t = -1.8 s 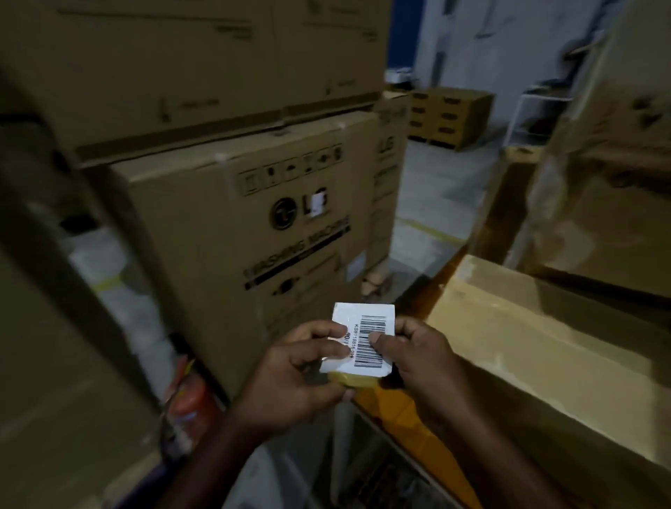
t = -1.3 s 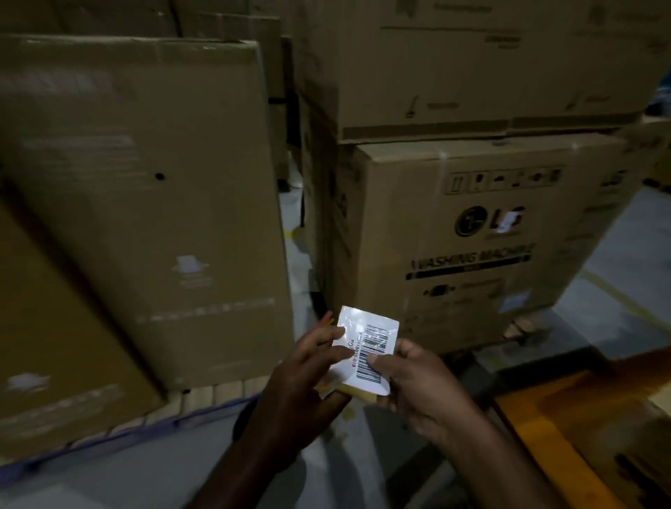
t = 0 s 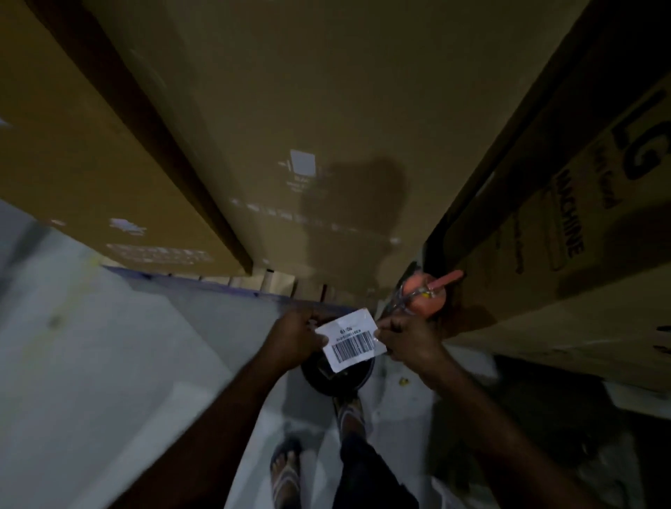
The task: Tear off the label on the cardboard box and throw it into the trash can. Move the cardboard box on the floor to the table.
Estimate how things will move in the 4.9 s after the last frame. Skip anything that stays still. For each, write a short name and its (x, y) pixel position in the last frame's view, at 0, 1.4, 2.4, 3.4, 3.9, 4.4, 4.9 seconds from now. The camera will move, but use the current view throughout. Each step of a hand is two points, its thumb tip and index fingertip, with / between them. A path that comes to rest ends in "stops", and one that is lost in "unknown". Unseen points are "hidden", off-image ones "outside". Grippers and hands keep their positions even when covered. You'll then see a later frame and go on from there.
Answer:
left hand: (325, 342)/(322, 322) (296, 368)/(293, 375) outside outside outside unknown
right hand: (378, 334)/(375, 341) (316, 372)/(321, 383) outside outside outside unknown

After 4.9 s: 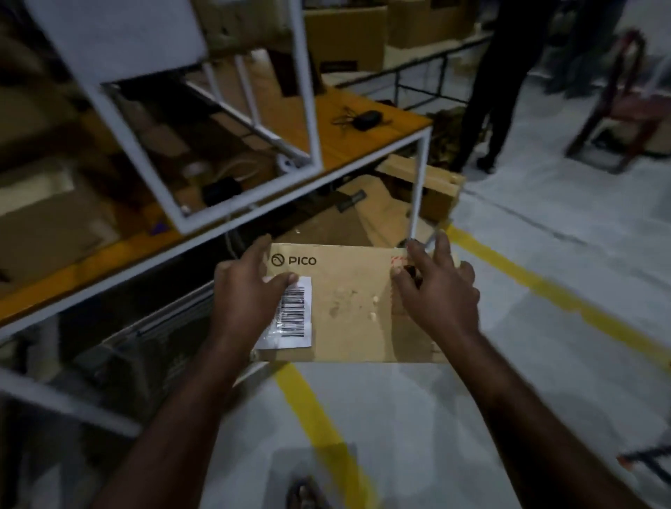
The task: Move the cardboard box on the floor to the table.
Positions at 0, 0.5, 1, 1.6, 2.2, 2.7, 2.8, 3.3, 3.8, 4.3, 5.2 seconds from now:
small PICO cardboard box: (351, 304) (84, 258) outside (11, 203) (17, 203) stops
white barcode label: (288, 313) outside outside outside outside outside outside outside outside outside outside
left hand: (294, 277)/(269, 238) outside outside outside outside outside outside outside outside outside outside
right hand: (397, 266)/(409, 239) (122, 199)/(138, 161) outside/(3, 145) (9, 141)/(28, 145) outside outside outside outside outside outside outside

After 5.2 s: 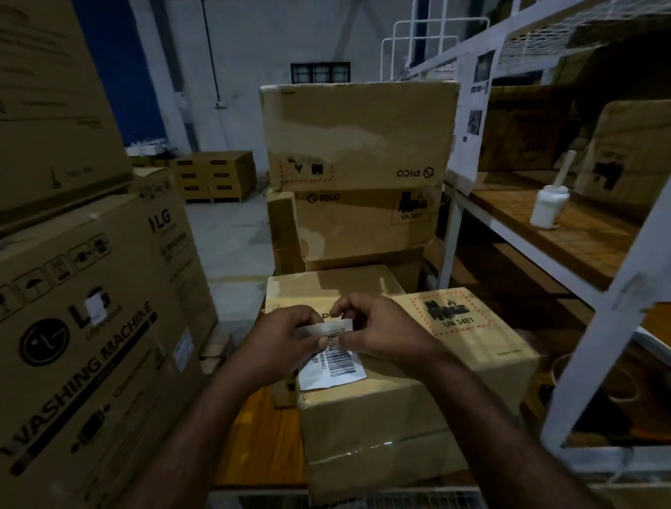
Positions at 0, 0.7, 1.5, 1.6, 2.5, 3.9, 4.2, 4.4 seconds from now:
white barcode label: (330, 357) (330, 352) (331, 347) (331, 349) (330, 314) (307, 276) (305, 277) (313, 279)
left hand: (328, 335)/(327, 332) (331, 354)/(329, 323) (334, 355)/(329, 320) (335, 354)/(329, 319) (328, 319)/(330, 317) (298, 278)/(303, 279) (300, 279)/(304, 281) (304, 280)/(308, 281)
right hand: (334, 341)/(330, 318) (336, 340)/(335, 336) (341, 356)/(335, 342) (340, 357)/(335, 343) (348, 312)/(343, 302) (314, 381)/(323, 383) (286, 344)/(295, 322) (288, 387)/(299, 349)

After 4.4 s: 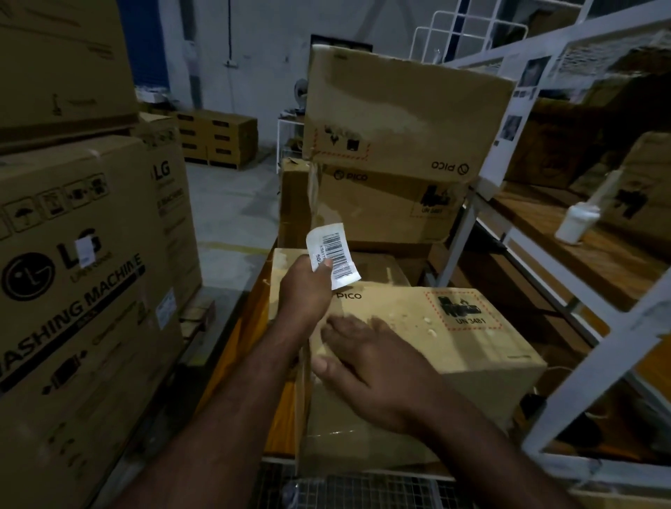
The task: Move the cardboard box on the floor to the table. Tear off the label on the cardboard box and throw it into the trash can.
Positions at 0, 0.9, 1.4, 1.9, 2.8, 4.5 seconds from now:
white barcode label: (333, 255) (336, 254) (333, 264) (320, 250) (63, 499) hidden
left hand: (326, 255)/(327, 256) (328, 254)/(326, 257) (329, 259)/(328, 258) (315, 257)/(326, 253) outside outside
right hand: (315, 356)/(316, 322) (311, 379)/(333, 339) (316, 334)/(338, 332) (350, 268)/(347, 288) (129, 485)/(120, 479) outside

